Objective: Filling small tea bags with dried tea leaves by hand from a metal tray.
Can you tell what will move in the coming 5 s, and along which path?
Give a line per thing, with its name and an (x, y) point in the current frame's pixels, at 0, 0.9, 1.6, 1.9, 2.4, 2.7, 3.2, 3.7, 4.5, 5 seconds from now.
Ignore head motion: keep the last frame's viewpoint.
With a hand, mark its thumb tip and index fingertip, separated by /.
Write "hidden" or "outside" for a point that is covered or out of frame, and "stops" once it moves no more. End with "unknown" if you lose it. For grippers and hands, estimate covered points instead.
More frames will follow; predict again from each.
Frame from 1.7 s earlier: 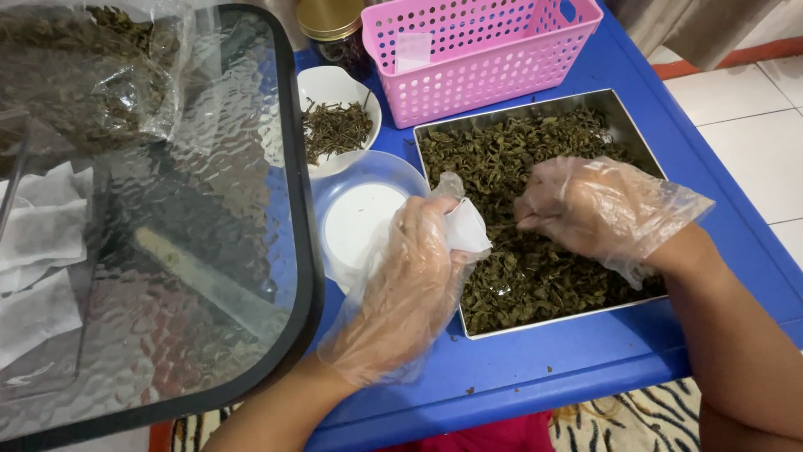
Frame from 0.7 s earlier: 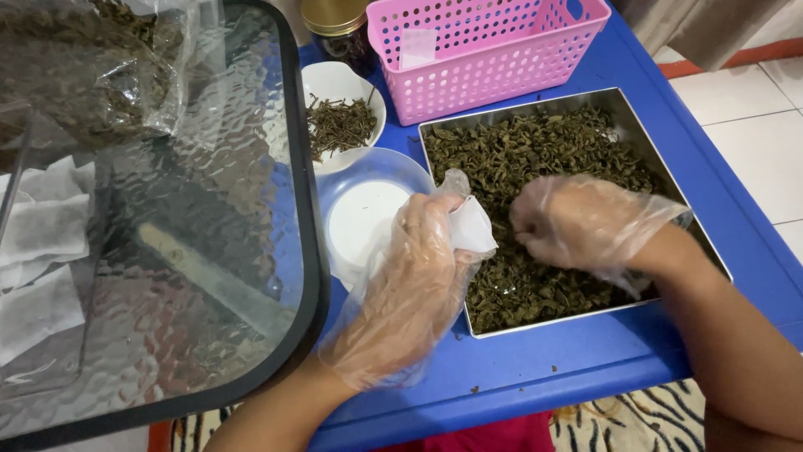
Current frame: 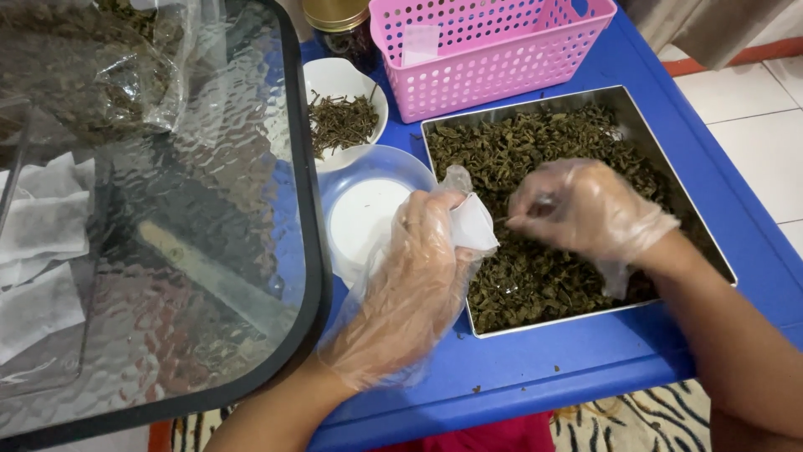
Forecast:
small white tea bag: (473, 225) (468, 223) (484, 244) (472, 234) (460, 220) (466, 219) (465, 221) (465, 220) (467, 222) (478, 230)
left hand: (472, 246)/(466, 200) (469, 242)/(460, 198) (476, 266)/(474, 222) (468, 253)/(462, 207) (459, 243)/(454, 188) (466, 246)/(457, 189) (462, 245)/(455, 192) (462, 246)/(455, 192) (466, 242)/(455, 195) (481, 249)/(471, 211)
right hand: (509, 221)/(514, 222) (513, 230)/(514, 232) (386, 99)/(381, 109) (399, 75)/(372, 46) (575, 201)/(554, 191) (544, 219)/(552, 206) (549, 203)/(543, 196) (539, 209)/(524, 202) (512, 254)/(505, 247) (527, 240)/(515, 228)

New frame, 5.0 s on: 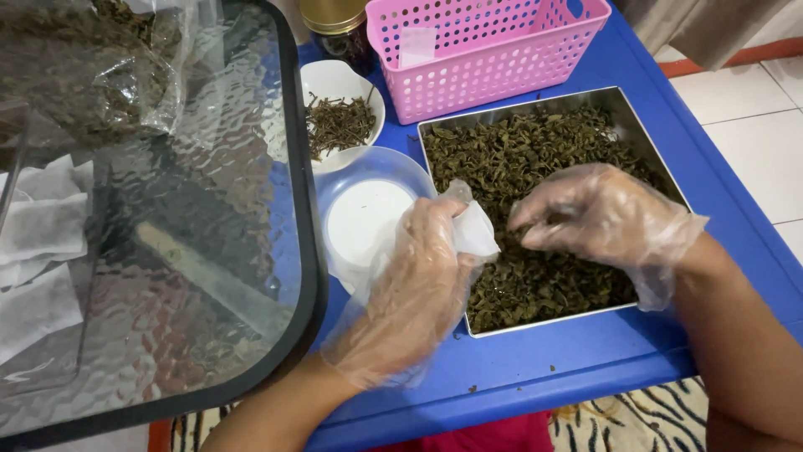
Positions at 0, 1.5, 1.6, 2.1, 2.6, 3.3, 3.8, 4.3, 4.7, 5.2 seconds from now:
small white tea bag: (473, 232) (494, 241) (494, 239) (489, 237) (486, 235) (496, 244) (504, 217) (507, 226) (502, 218) (496, 223)
left hand: (475, 252)/(466, 214) (452, 248)/(473, 193) (468, 241)/(473, 185) (445, 234)/(471, 187) (452, 227)/(467, 182) (501, 237)/(492, 240) (498, 247)/(490, 208) (497, 251)/(500, 217) (498, 246)/(493, 206) (524, 258)/(482, 172)
right hand: (523, 242)/(511, 230) (522, 238)/(519, 213) (527, 228)/(523, 208) (514, 247)/(520, 235) (512, 246)/(500, 230) (520, 248)/(500, 237) (529, 224)/(519, 216) (536, 238)/(515, 235) (527, 231)/(510, 227) (513, 240)/(514, 232)

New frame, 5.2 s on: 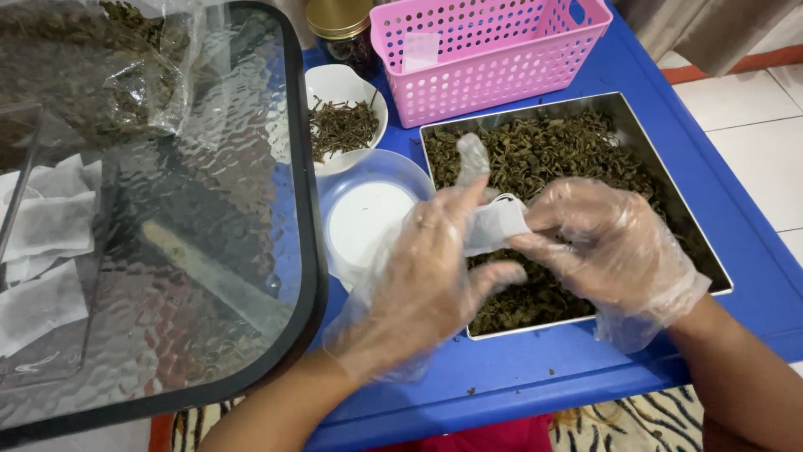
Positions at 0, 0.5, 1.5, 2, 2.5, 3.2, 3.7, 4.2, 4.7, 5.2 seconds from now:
small white tea bag: (494, 225) (504, 230) (502, 235) (508, 240) (489, 224) (500, 237) (502, 241) (499, 242) (497, 236) (484, 255)
pinch of dried tea leaves: hidden hidden hidden hidden hidden (543, 224) (525, 232) hidden hidden hidden
left hand: (521, 259)/(481, 174) (500, 252)/(498, 213) (501, 256)/(494, 208) (485, 251)/(497, 200) (488, 247)/(483, 211) (472, 249)/(487, 200) (458, 239)/(485, 190) (444, 253)/(481, 207) (513, 266)/(494, 216) (466, 235)/(478, 241)
right hand: (511, 242)/(512, 234) (555, 233)/(529, 215) (544, 239)/(537, 238) (536, 249)/(533, 240) (553, 231)/(538, 232) (552, 229)/(543, 216) (528, 252)/(524, 227) (518, 235)/(515, 231) (524, 245)/(522, 229) (499, 277)/(489, 259)

